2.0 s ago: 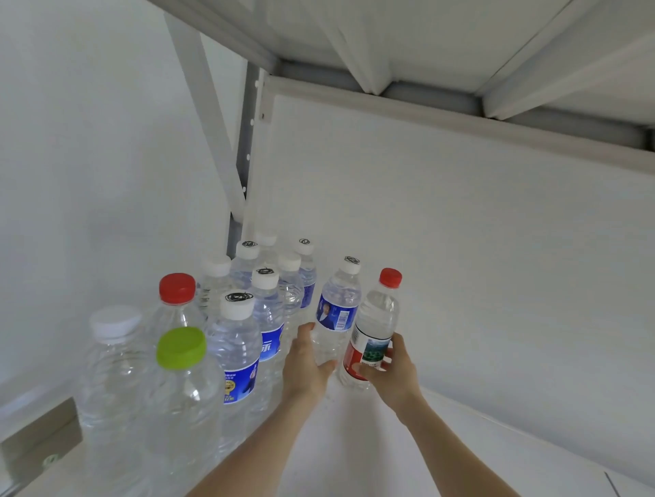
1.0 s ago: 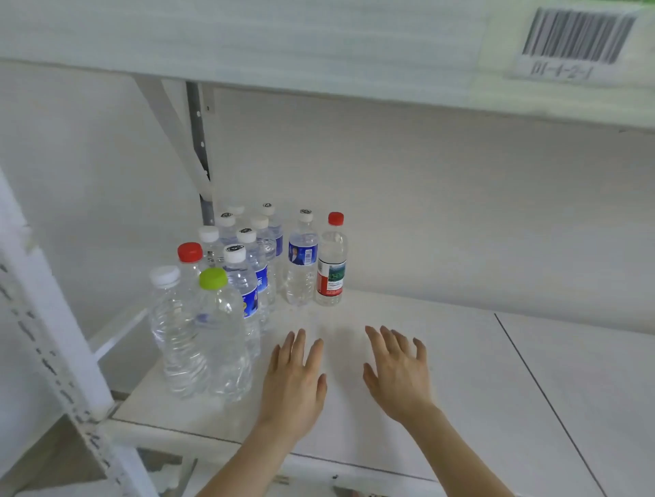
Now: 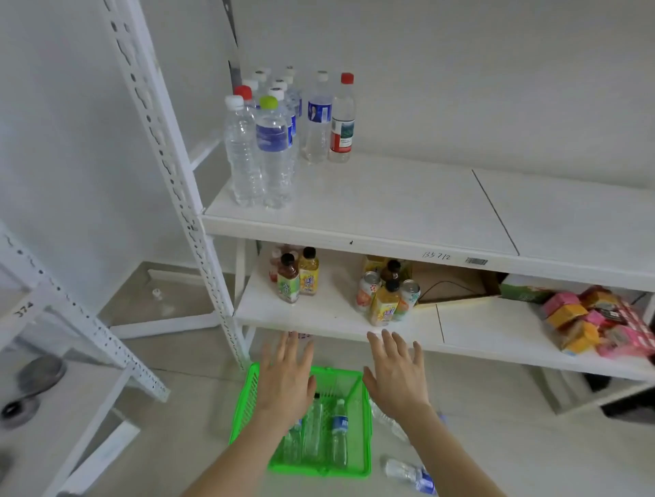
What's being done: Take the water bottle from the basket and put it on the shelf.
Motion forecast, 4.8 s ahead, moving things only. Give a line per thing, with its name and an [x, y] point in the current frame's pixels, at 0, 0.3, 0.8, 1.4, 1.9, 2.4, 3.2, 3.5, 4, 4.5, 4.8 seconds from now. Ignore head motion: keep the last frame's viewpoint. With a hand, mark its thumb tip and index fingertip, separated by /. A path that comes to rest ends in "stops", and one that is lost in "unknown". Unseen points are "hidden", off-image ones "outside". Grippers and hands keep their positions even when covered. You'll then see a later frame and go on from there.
clear ribbed water bottle with white cap: [291, 443] [291, 443] [291, 443] [291, 443] [277, 390] [277, 391] [273, 374] [265, 359] [193, 382] [302, 234] [329, 132]
clear water bottle with black cap: [313, 427] [313, 427] [313, 427] [313, 427] [312, 426] [316, 424] [321, 416] [324, 405] [327, 383] [392, 272] [396, 198]
left hand: [310, 391]/[304, 351] [264, 476]/[267, 428] [252, 474]/[253, 437] [276, 424]/[274, 405] [277, 429]/[264, 416] [280, 425]/[261, 418] [276, 420]/[258, 414] [277, 409]/[256, 402] [270, 387]/[250, 365] [332, 294]/[309, 257] [345, 216]/[325, 183]
right hand: [367, 387]/[376, 347] [337, 472]/[348, 426] [309, 487]/[323, 449] [309, 422]/[319, 406] [304, 425]/[324, 414] [308, 422]/[325, 417] [311, 413]/[332, 406] [312, 402]/[335, 391] [314, 382]/[334, 361] [377, 278]/[395, 250] [382, 202]/[400, 174]

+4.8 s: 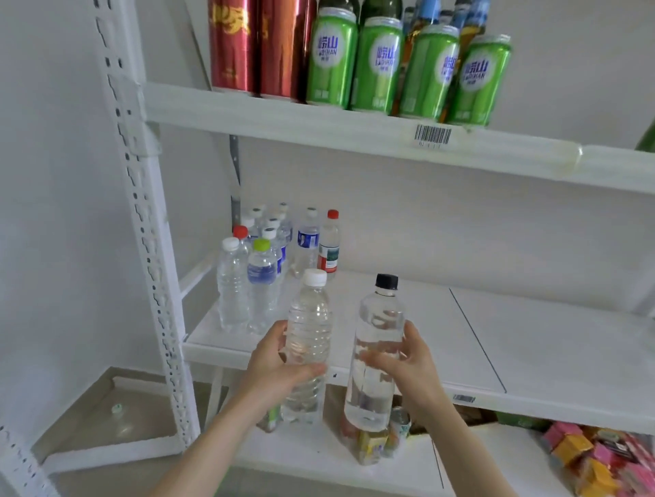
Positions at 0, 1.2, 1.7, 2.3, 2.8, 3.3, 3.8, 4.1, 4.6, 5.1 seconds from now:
clear ribbed water bottle with white cap: [307, 346] [306, 262] [306, 257] stops
clear water bottle with black cap: [376, 354] [335, 264] [330, 261] stops
left hand: [326, 368]/[308, 330] [317, 272]/[302, 253] [315, 269]/[303, 249] [311, 276]/[293, 253] [310, 324]/[307, 303] [300, 379]/[303, 358] outside/[310, 457] outside outside outside
right hand: [362, 357]/[379, 326] [328, 271]/[337, 252] [323, 266]/[334, 246] [325, 264]/[338, 252] [346, 293]/[355, 276] [351, 362]/[362, 343] [364, 493]/[376, 449] outside outside outside

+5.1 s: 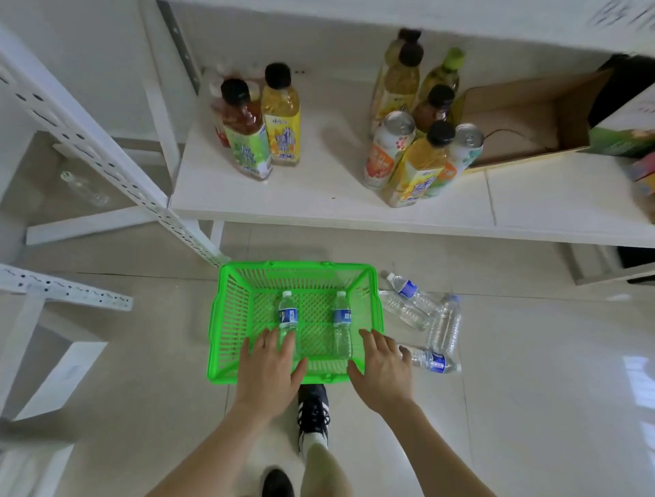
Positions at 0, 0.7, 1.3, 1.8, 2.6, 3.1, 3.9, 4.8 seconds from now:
blue-label water bottle with printed white cap: [288, 319] [288, 319] [293, 324] [283, 324] [257, 333] [172, 463] hidden hidden
blue-label water bottle with plain white cap: [342, 323] [342, 323] [339, 326] [330, 323] [350, 324] [374, 396] hidden hidden
left hand: [303, 356]/[285, 346] [298, 315]/[283, 305] [304, 317]/[293, 317] [295, 319]/[278, 313] [278, 325]/[252, 315] [239, 420]/[181, 385] unknown
right hand: [348, 364]/[362, 338] [326, 324]/[343, 308] [328, 320]/[348, 304] [320, 322]/[339, 309] [339, 315]/[365, 292] [348, 378]/[400, 316] unknown

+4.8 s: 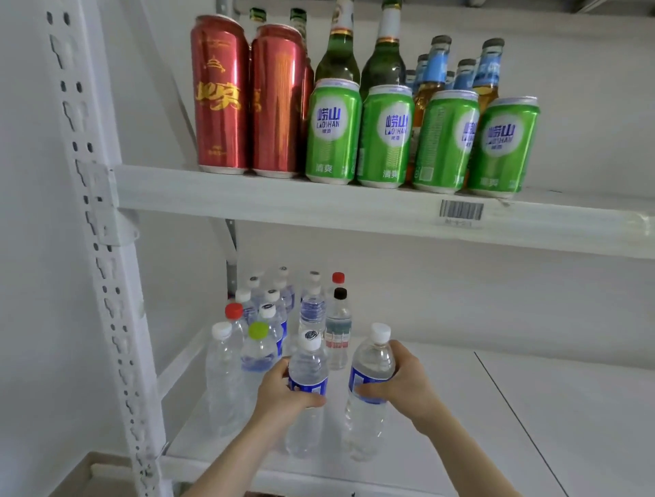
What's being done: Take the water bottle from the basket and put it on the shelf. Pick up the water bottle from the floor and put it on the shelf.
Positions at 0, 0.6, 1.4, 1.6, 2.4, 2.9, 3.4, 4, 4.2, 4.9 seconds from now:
blue-label water bottle with printed white cap: [306, 394] [310, 354] [312, 344] stops
blue-label water bottle with plain white cap: [369, 391] [349, 353] [341, 345] stops
left hand: [325, 404]/[308, 370] [326, 359]/[311, 334] [328, 348]/[310, 323] [324, 354]/[309, 322] [327, 458]/[311, 428] outside outside outside outside outside
right hand: [360, 396]/[370, 357] [341, 351]/[352, 326] [333, 345]/[343, 315] [334, 347]/[343, 315] [370, 421]/[374, 398] outside outside outside outside outside

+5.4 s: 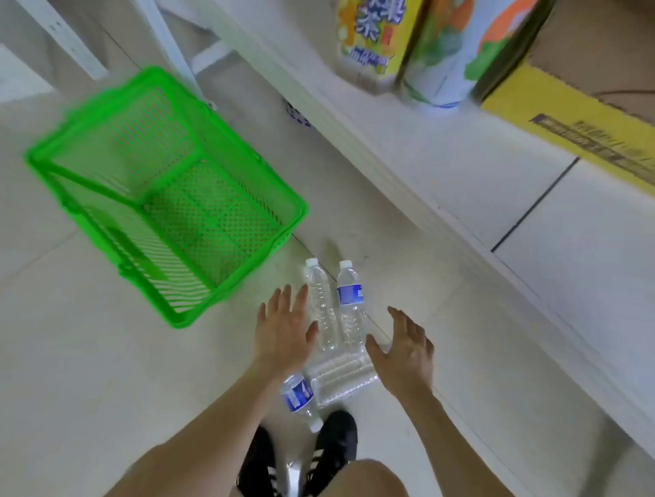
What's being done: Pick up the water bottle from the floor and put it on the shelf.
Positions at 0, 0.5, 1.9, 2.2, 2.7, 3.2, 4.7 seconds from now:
unlabeled clear water bottle with white cap: [321, 303] [321, 305] [301, 334] [273, 366] hidden hidden hidden
water bottle with blue text label and white cap: [351, 303] [351, 303] [364, 329] [385, 357] hidden hidden hidden
left hand: [315, 319]/[302, 281] [325, 298]/[302, 286] [314, 320]/[293, 309] [295, 347]/[259, 316] unknown
right hand: [369, 334]/[388, 313] [343, 319]/[364, 298] [353, 344]/[361, 323] [364, 388]/[377, 343] unknown

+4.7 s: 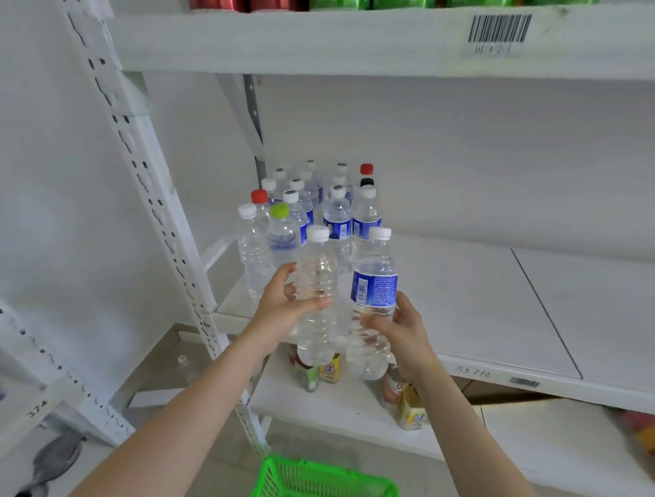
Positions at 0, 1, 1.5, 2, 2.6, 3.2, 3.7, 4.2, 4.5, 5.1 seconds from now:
unlabeled clear water bottle with white cap: [317, 296] [338, 259] [337, 255] [333, 248] [332, 250] [332, 250] [332, 250] [332, 250] hidden hidden
water bottle with blue text label and white cap: [372, 304] [373, 261] [369, 255] [365, 248] [363, 250] [363, 250] [363, 250] [363, 250] hidden hidden
left hand: [336, 300]/[306, 266] [352, 278]/[328, 254] [343, 289]/[326, 270] [339, 280]/[320, 262] [331, 321]/[318, 305] [338, 486]/[333, 437] outside outside outside outside
right hand: [362, 321]/[370, 298] [363, 282]/[375, 255] [360, 280]/[372, 258] [355, 272]/[368, 253] [370, 310]/[382, 288] [398, 487]/[417, 442] outside outside outside outside

